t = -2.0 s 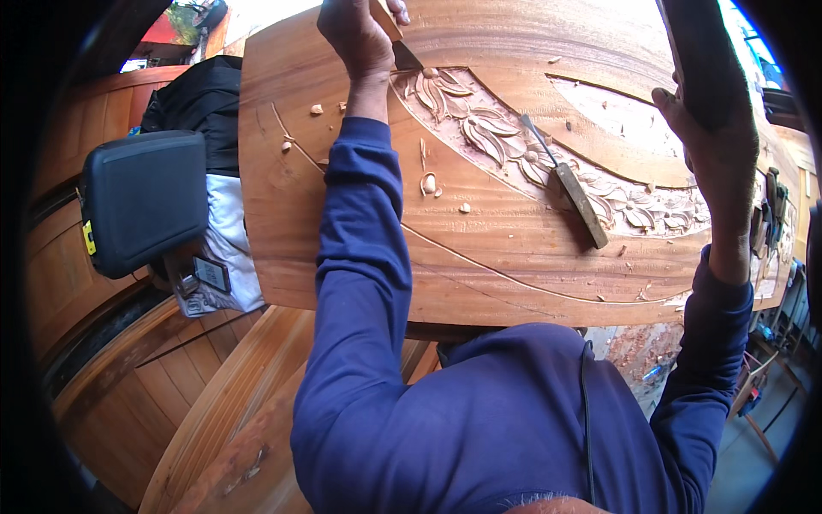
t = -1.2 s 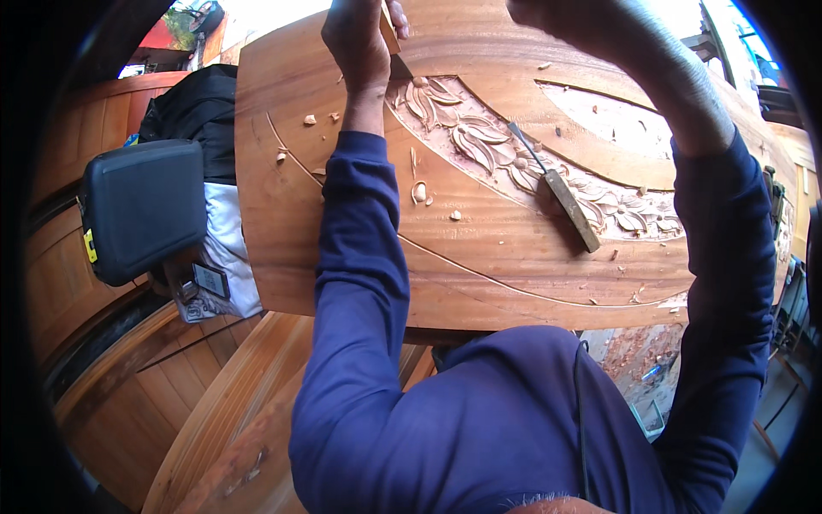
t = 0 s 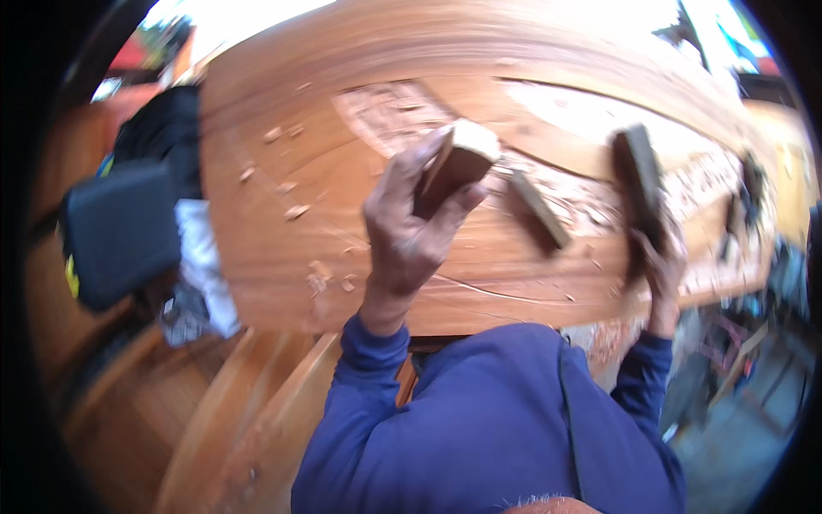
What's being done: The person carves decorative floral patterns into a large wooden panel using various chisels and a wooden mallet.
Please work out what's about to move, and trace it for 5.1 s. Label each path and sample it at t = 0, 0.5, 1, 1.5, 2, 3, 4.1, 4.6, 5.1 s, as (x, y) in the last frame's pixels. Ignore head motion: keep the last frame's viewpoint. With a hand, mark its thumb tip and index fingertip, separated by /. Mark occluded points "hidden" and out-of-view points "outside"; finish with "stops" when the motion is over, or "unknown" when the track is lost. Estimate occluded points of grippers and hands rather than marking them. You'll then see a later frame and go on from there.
wide chisel with light wooden handle: (457, 164) (658, 205) (708, 202) (725, 197) stops
gouge with worn round wooden handle: hidden hidden (757, 185) (757, 185) (744, 175) (783, 203) (352, 72) stops
left hand: (481, 188)/(444, 134) (680, 160)/(657, 122) (716, 173)/(706, 153) (716, 176)/(708, 150) (713, 177)/(707, 150) (766, 206)/(771, 166) (353, 15)/(354, 7) (348, 9)/(342, 10) (353, 10)/(351, 18)
right hand: (641, 232)/(659, 201) (739, 446)/(720, 428) (783, 383)/(778, 372) (757, 221)/(755, 219) (747, 176)/(751, 174) (783, 193)/(781, 182) (662, 221)/(664, 213) stops

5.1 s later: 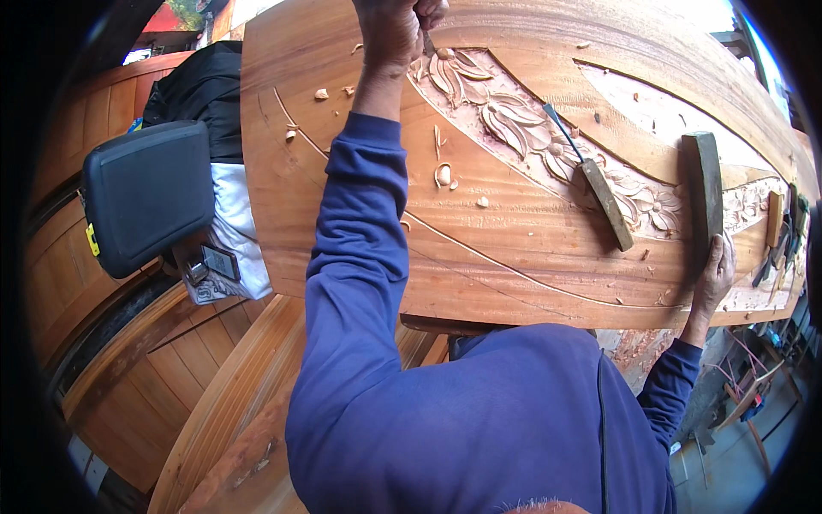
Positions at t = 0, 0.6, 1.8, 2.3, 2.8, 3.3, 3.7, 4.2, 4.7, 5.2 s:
dark wooden block mallet: (704, 203) (764, 172) (711, 43) (638, 20) (560, 13) outside outside (668, 86) (690, 118) (691, 116)
gouge with worn round wooden handle: (425, 28) (418, 37) outside (397, 2) outside outside (372, 26) (374, 94) (365, 19) outside
left hand: outside outside outside outside outside outside (416, 7)/(412, 28) (420, 42)/(391, 44) (325, 2)/outside outside
right hand: (717, 241)/(720, 233) (749, 220)/(748, 187) unknown

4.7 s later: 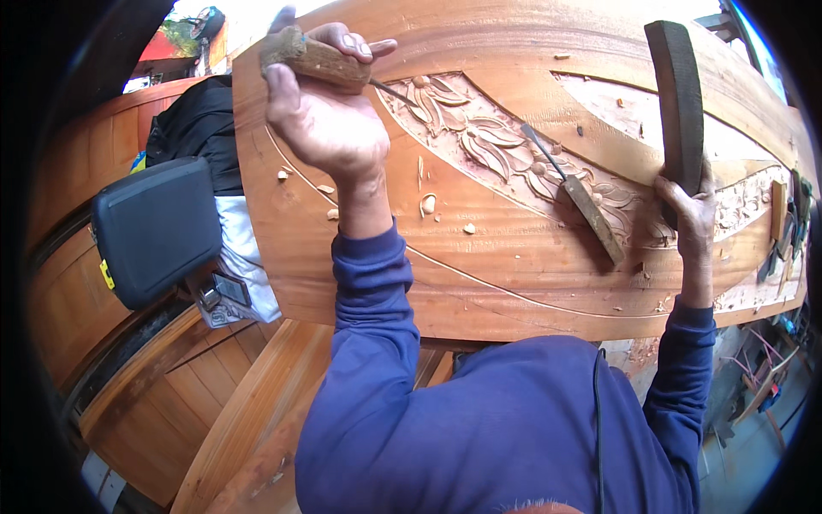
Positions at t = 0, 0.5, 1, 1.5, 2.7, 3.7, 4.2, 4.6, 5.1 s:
dark wooden block mallet: (679, 118) (681, 114) (682, 114) (709, 73) (708, 129) (617, 87) (698, 201) (729, 225) (723, 234)
gouge with worn round wooden handle: (331, 67) (355, 37) (410, 66) (364, 38) (389, 44) (323, 53) (599, 117) (646, 189) (651, 200)
left hand: (278, 72)/(290, 24) outside outside (387, 4)/(373, 35) (427, 12)/(424, 41) (311, 14)/(328, 37) (613, 139)/(612, 126) (664, 239)/(688, 234) (597, 244)/(606, 237)
right hand: (662, 178)/(677, 145) (663, 176)/(676, 146) (665, 173)/(676, 147) (656, 122)/(697, 49) unknown

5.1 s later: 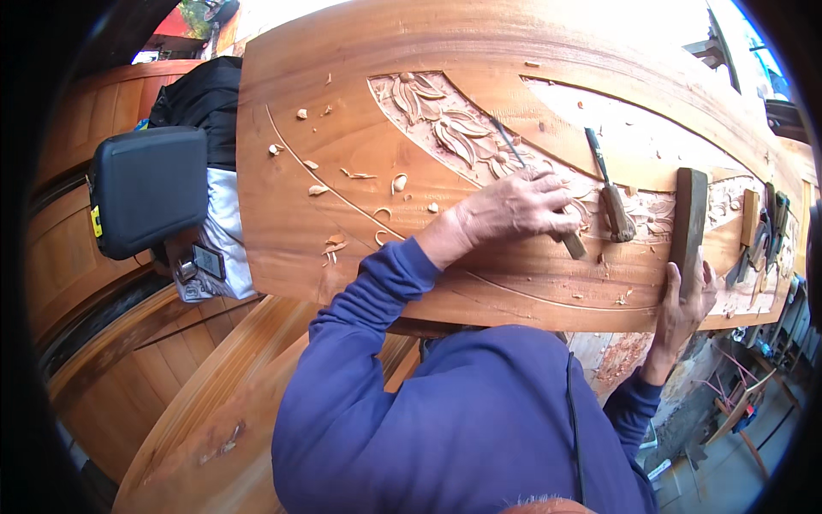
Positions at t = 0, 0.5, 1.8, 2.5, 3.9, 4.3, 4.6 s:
narrow chisel with long flat brown handle: (546, 197) (504, 160) (447, 137) (479, 148) (452, 115) (412, 120) (415, 138)
left hand: (558, 228)/(567, 223) (523, 171)/(535, 151) (493, 121)/(483, 147) (515, 161)/(511, 149) (480, 87)/(483, 112) (439, 92)/(478, 116) (460, 124)/(480, 113)
right hand: (672, 269)/(697, 250) (526, 196)/(520, 178) (469, 197)/(468, 144) (498, 193)/(499, 168) (488, 135)/(488, 123) (450, 154)/(459, 131) (468, 160)/(467, 140)

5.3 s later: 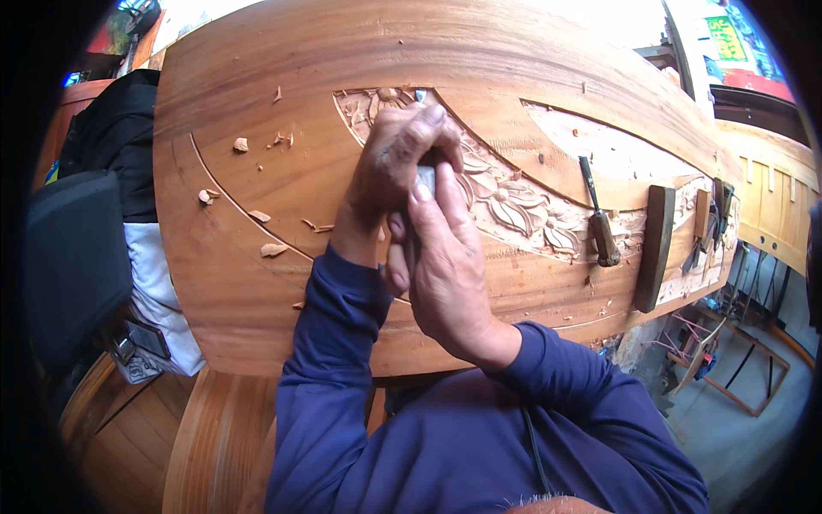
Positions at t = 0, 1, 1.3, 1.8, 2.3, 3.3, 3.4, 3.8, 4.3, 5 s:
gouge with worn round wooden handle: (600, 221) (600, 221) (600, 221) (600, 221) (600, 221) (631, 172) (644, 149) (657, 152) stops
narrow chisel with long flat brown handle: (425, 182) (408, 186) (531, 212) (550, 258) (623, 228) (693, 234) (693, 239) (696, 274) (690, 251) (405, 38)
left hand: (444, 135)/(461, 136) (406, 141)/(434, 149) (406, 82)/(396, 65) (295, 84)/(282, 61) (566, 310)/(571, 268) (639, 211)/(647, 208) (654, 187)/(661, 187) (671, 166)/(676, 165) (647, 198)/(658, 172) (299, 1)/outside
right hand: (422, 199)/(424, 164) (418, 223)/(432, 164) (531, 247)/(541, 202) (551, 291)/(553, 261) (606, 252)/(617, 242) (684, 260)/(685, 243) (687, 265)/(688, 251) (690, 305)/(698, 291) (721, 271)/(724, 253) outside

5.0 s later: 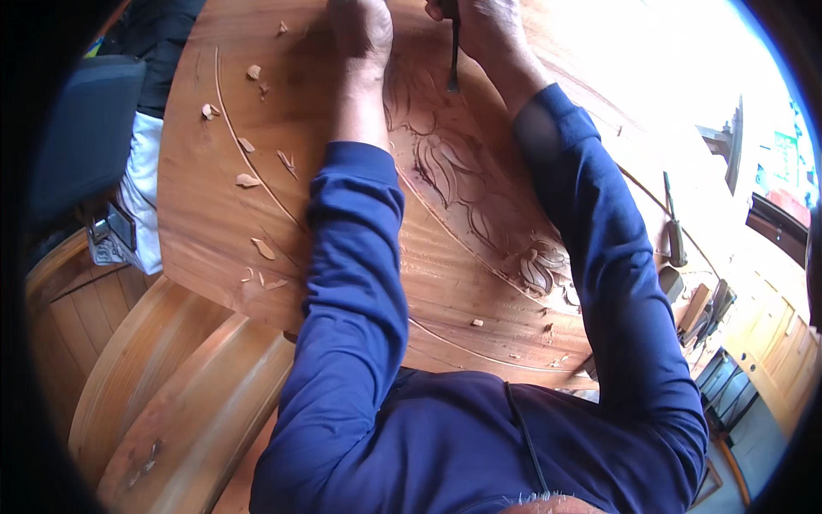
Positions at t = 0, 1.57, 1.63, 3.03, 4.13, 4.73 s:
narrow chisel with long flat brown handle: (453, 15) (451, 74) (453, 70) (518, 42) (545, 105) (546, 108)
right hand: outside outside outside outside (651, 105)/(632, 94) (645, 103)/(628, 95)

